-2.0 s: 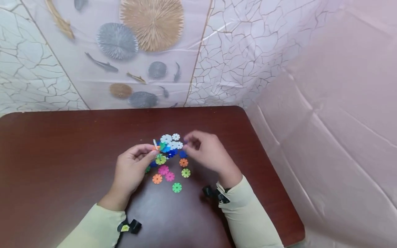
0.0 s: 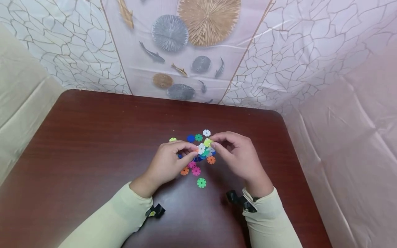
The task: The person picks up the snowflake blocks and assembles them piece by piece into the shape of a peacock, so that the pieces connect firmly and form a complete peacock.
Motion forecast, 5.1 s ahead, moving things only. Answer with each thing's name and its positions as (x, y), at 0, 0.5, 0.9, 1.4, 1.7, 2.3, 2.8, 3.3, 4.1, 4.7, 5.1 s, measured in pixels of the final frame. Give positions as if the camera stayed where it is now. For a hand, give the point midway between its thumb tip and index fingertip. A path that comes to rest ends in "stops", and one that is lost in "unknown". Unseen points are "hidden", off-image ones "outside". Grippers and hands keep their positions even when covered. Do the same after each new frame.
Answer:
multicolored snowflake block assembly: (203, 151) (203, 152) (202, 153) (202, 146) (193, 140) (185, 134) (181, 136) (184, 136) (186, 138) (186, 140) (184, 135)
yellow snowflake block: (208, 143) (206, 145) (204, 145) (202, 139) (185, 128) (168, 131) (163, 139) (166, 142) (168, 143) (168, 144) (165, 141)
pink snowflake block: hidden hidden hidden hidden (225, 138) (225, 143) (220, 141) (210, 138) (210, 140) (208, 144) (205, 135)
left hand: (202, 153) (202, 154) (202, 153) (200, 149) (192, 141) (186, 138) (183, 133) (187, 136) (188, 138) (190, 141) (187, 137)
right hand: (214, 142) (212, 145) (210, 145) (219, 136) (230, 137) (228, 142) (223, 139) (214, 135) (215, 135) (212, 138) (218, 140)

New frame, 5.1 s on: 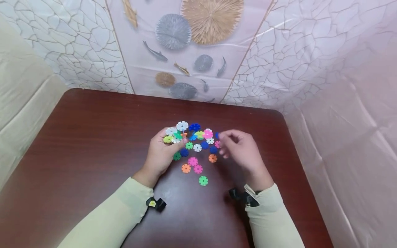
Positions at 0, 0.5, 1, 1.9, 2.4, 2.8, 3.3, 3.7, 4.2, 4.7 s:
multicolored snowflake block assembly: (187, 134) (187, 138) (188, 137) (191, 140) (190, 142) (191, 142) (192, 143) (192, 145) (187, 139) (187, 138)
yellow snowflake block: (168, 139) (168, 145) (168, 142) (172, 144) (171, 145) (172, 145) (173, 146) (174, 149) (168, 141) (167, 139)
pink snowflake block: (208, 134) (208, 141) (208, 139) (209, 143) (209, 145) (209, 147) (210, 148) (210, 150) (205, 145) (203, 148)
orange snowflake block: (213, 158) (213, 158) (213, 160) (216, 130) (210, 136) (211, 138) (211, 140) (209, 144) (203, 133) (202, 133)
left hand: (190, 136) (190, 139) (190, 137) (193, 140) (193, 142) (193, 142) (195, 144) (195, 146) (187, 141) (186, 139)
right hand: (220, 139) (217, 163) (217, 162) (220, 128) (215, 133) (214, 134) (214, 135) (212, 138) (224, 133) (219, 145)

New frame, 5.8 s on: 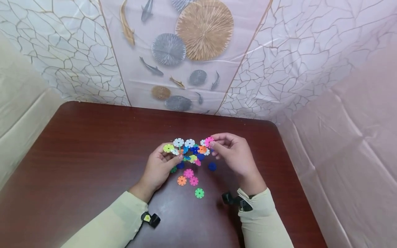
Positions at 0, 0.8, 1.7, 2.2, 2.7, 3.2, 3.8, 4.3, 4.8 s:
multicolored snowflake block assembly: (186, 150) (187, 151) (186, 149) (188, 151) (188, 152) (181, 145) (176, 144) (181, 146) (181, 145)
yellow snowflake block: (168, 148) (170, 150) (167, 151) (169, 152) (169, 155) (161, 146) (157, 146) (161, 149) (160, 150)
pink snowflake block: (198, 163) (198, 161) (200, 158) (199, 157) (198, 155) (198, 154) (195, 149) (198, 154) (197, 153)
orange snowflake block: (202, 149) (203, 152) (205, 147) (206, 151) (208, 151) (195, 139) (190, 136) (197, 141) (197, 139)
pink snowflake block: (209, 142) (204, 147) (201, 145) (204, 149) (204, 148) (190, 135) (184, 134) (192, 139) (191, 137)
dark blue snowflake block: (212, 167) (212, 167) (212, 167) (212, 167) (212, 167) (210, 164) (201, 150) (195, 147) (194, 147)
left hand: (185, 150) (186, 151) (184, 150) (186, 154) (188, 154) (178, 145) (176, 142) (179, 147) (178, 147)
right hand: (214, 140) (209, 146) (209, 142) (209, 142) (209, 140) (215, 163) (211, 151) (205, 144) (204, 145)

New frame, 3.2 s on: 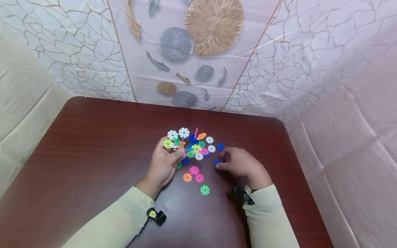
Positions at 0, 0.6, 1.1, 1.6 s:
dark blue snowflake block: (218, 163) (210, 148) (205, 146) (204, 146)
right hand: (221, 161) (217, 149) (212, 142) (211, 143)

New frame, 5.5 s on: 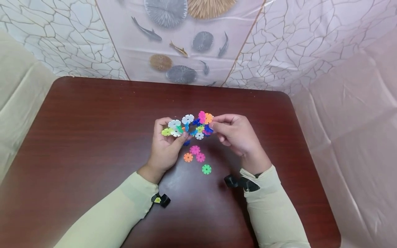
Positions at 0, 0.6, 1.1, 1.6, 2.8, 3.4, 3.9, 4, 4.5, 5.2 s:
yellow snowflake block: (167, 132) (161, 128) (162, 130) (161, 130) (165, 116) (176, 114) (176, 115) (176, 115) (177, 116) (175, 112)
pink snowflake block: (207, 132) (205, 127) (207, 126) (206, 127) (198, 139) (192, 151) (192, 152) (193, 152) (193, 155) (191, 150)
orange snowflake block: (208, 118) (200, 111) (199, 110) (199, 111) (205, 124) (205, 137) (206, 137) (205, 137) (205, 142) (204, 138)
pink snowflake block: (202, 116) (193, 109) (192, 109) (192, 110) (202, 119) (201, 131) stops
dark blue snowflake block: (208, 128) (203, 122) (204, 120) (203, 121) (203, 134) (197, 146) (198, 147) (198, 147) (197, 151) (195, 146)
green snowflake block: (207, 169) (207, 169) (207, 169) (207, 169) (224, 129) (204, 112) (200, 115) (199, 116) (199, 119) (201, 119)
left hand: (185, 128) (179, 123) (180, 124) (180, 124) (179, 122) (183, 125) (183, 129) (183, 129) (184, 130) (183, 126)
right hand: (214, 124) (209, 118) (207, 122) (207, 122) (224, 129) (209, 111) (204, 115) (203, 115) (202, 119) (223, 119)

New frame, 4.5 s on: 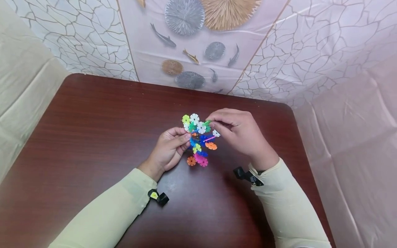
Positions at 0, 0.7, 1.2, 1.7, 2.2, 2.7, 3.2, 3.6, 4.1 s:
multicolored snowflake block assembly: (198, 136) (197, 133) (198, 135) (202, 143) stops
yellow snowflake block: (186, 120) (184, 115) (185, 117) (193, 122) stops
pink snowflake block: (198, 158) (197, 154) (197, 155) (194, 164) stops
orange snowflake block: (212, 146) (210, 143) (210, 145) (211, 158) stops
pink snowflake block: (209, 139) (209, 136) (209, 139) (212, 152) (212, 155) (211, 155) (210, 151) stops
dark blue snowflake block: (203, 154) (201, 149) (201, 151) (201, 161) stops
green snowflake block: (208, 123) (208, 124) (210, 126) (217, 138) stops
dark blue snowflake block: (225, 132) (225, 132) (225, 134) (217, 130) (214, 133) (213, 133) (210, 130) stops
right hand: (211, 124) (228, 125) (230, 132) (225, 130) (221, 132) (221, 132) (218, 135) (215, 137) (215, 139)

